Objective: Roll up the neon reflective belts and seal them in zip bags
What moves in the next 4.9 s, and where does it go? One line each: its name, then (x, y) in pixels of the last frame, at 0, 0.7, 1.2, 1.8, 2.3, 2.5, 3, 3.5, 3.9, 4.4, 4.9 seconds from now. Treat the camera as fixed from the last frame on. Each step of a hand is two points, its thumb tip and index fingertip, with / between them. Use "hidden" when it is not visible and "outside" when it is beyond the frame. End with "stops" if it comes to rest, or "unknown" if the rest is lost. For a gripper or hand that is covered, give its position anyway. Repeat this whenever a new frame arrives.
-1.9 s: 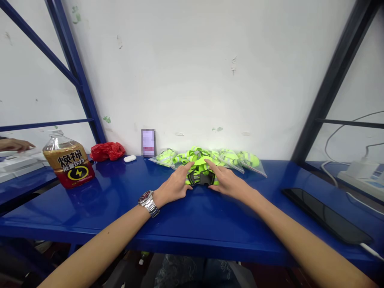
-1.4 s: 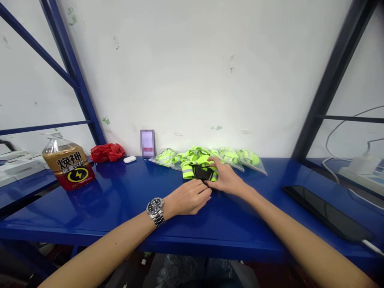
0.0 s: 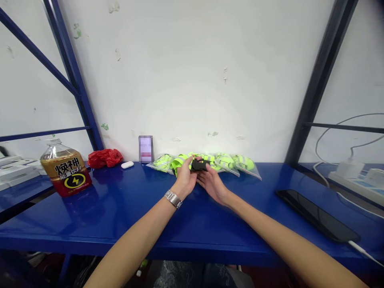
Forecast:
neon reflective belt: (191, 164) (200, 167) (200, 170) (198, 174) (200, 175) (199, 174) (197, 177) (195, 178) (195, 185) stops
left hand: (194, 157)/(194, 157) (201, 170)/(198, 167) (192, 171)/(191, 171) (199, 191)/(203, 190) (208, 204)/(207, 187) (207, 202)/(205, 185) (200, 207)/(199, 199) (204, 208)/(205, 188) (200, 208)/(200, 194) (192, 199)/(197, 196) (192, 190)/(195, 183)
right hand: (205, 165)/(191, 170) (219, 157)/(218, 160) (210, 180)/(207, 177) (208, 194)/(205, 198) (199, 199)/(205, 200) (192, 195)/(198, 196) (202, 194)/(205, 200) (203, 195)/(201, 196) (203, 206)/(198, 181) (201, 199)/(197, 197) (197, 186)/(196, 184)

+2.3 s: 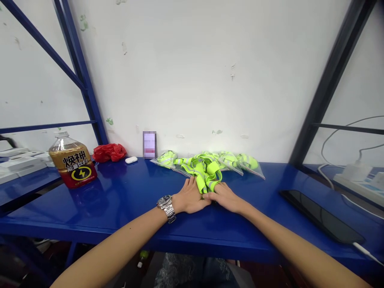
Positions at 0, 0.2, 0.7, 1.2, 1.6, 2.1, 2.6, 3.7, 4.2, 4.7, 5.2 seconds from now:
neon reflective belt: (204, 172) (203, 171) (201, 173) (199, 175) (199, 182) (198, 179) (197, 182) (195, 175) (200, 191) (200, 193) (202, 189)
left hand: (212, 200)/(211, 184) (210, 199)/(209, 182) (203, 203)/(202, 195) (208, 204)/(209, 184) (203, 204)/(204, 190) (196, 195)/(200, 192) (195, 186)/(198, 180) (197, 188)/(199, 182) (196, 185)/(199, 180) (200, 188)/(201, 182) (202, 204)/(207, 184)
right hand: (202, 195)/(208, 196) (195, 191)/(202, 192) (205, 191)/(208, 197) (206, 192)/(204, 193) (207, 202)/(202, 177) (204, 195)/(200, 193) (201, 182)/(200, 181) (202, 190)/(200, 185) (203, 185)/(209, 189) (202, 185)/(212, 188) (202, 181)/(210, 190)

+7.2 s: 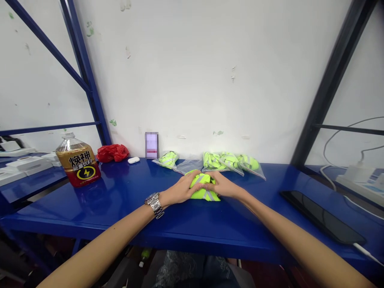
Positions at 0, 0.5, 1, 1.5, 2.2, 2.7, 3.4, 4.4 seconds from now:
neon reflective belt: (202, 185) (201, 186) (200, 186) (203, 190) (200, 186) (206, 185) (209, 185) (211, 183)
left hand: (202, 184)/(203, 172) (200, 180)/(203, 170) (199, 178)/(201, 171) (205, 207)/(205, 179) (203, 186)/(201, 180) (202, 179)/(206, 169) (215, 199)/(207, 181) (212, 199)/(210, 178)
right hand: (200, 186)/(203, 185) (202, 183)/(201, 171) (201, 198)/(199, 173) (203, 201)/(204, 189) (205, 189)/(207, 188) (201, 182)/(209, 182) (202, 177)/(207, 185) (207, 186)/(208, 185)

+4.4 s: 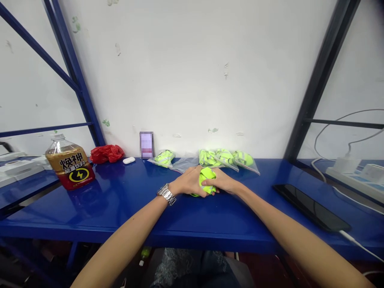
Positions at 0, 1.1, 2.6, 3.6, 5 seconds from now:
neon reflective belt: (206, 181) (211, 163) (196, 166) (208, 165) (215, 159)
clear zip bag: (185, 163) (185, 163) (179, 164) (184, 166) (197, 178)
left hand: (207, 196)/(205, 175) (196, 163)/(194, 163) (199, 162)/(195, 159) (188, 170)/(184, 173) (203, 199)/(209, 165)
right hand: (202, 184)/(203, 183) (210, 165)/(213, 158) (196, 171)/(199, 161) (204, 170)/(207, 166) (216, 160)/(214, 156)

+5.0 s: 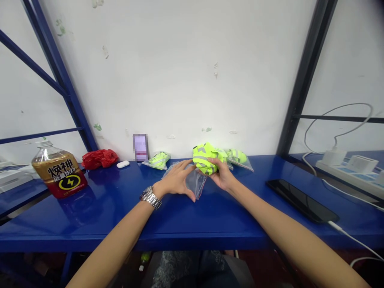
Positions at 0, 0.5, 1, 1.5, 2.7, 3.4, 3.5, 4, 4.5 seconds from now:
neon reflective belt: (208, 158) (207, 156) (206, 163) (205, 173) (204, 167) (198, 164) (198, 162) (204, 160) (201, 163)
clear zip bag: (191, 179) (191, 181) (173, 169) (175, 170) (182, 159) (177, 155) (178, 150) (186, 152) (182, 158)
left hand: (197, 200)/(202, 165) (199, 207)/(206, 168) (192, 178)/(186, 153) (196, 184)/(195, 157) (192, 169)/(189, 174) (199, 175)/(199, 179) (197, 172)/(196, 175) (195, 169)/(194, 174) (201, 181)/(201, 184)
right hand: (208, 160)/(206, 155) (210, 157)/(206, 153) (205, 168)/(203, 160) (208, 178)/(205, 168) (206, 174)/(203, 167) (197, 170)/(199, 167) (197, 167)/(197, 163) (202, 160)/(201, 159) (200, 164)/(200, 162)

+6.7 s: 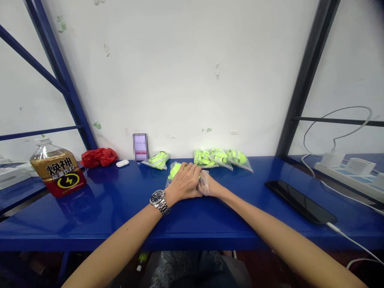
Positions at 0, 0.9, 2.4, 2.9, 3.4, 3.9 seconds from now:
neon reflective belt: (179, 171) (192, 175) stops
clear zip bag: (187, 178) (192, 170) stops
left hand: (202, 189)/(201, 174) (188, 153)/(187, 156) (179, 154)/(178, 144) (182, 155)/(180, 158) (186, 157)/(184, 157) (188, 158)/(186, 159)
right hand: (191, 184)/(189, 183) (202, 159)/(202, 158) (210, 152)/(210, 155) (205, 154)/(205, 156) (204, 156)/(205, 157) (202, 157)/(202, 158)

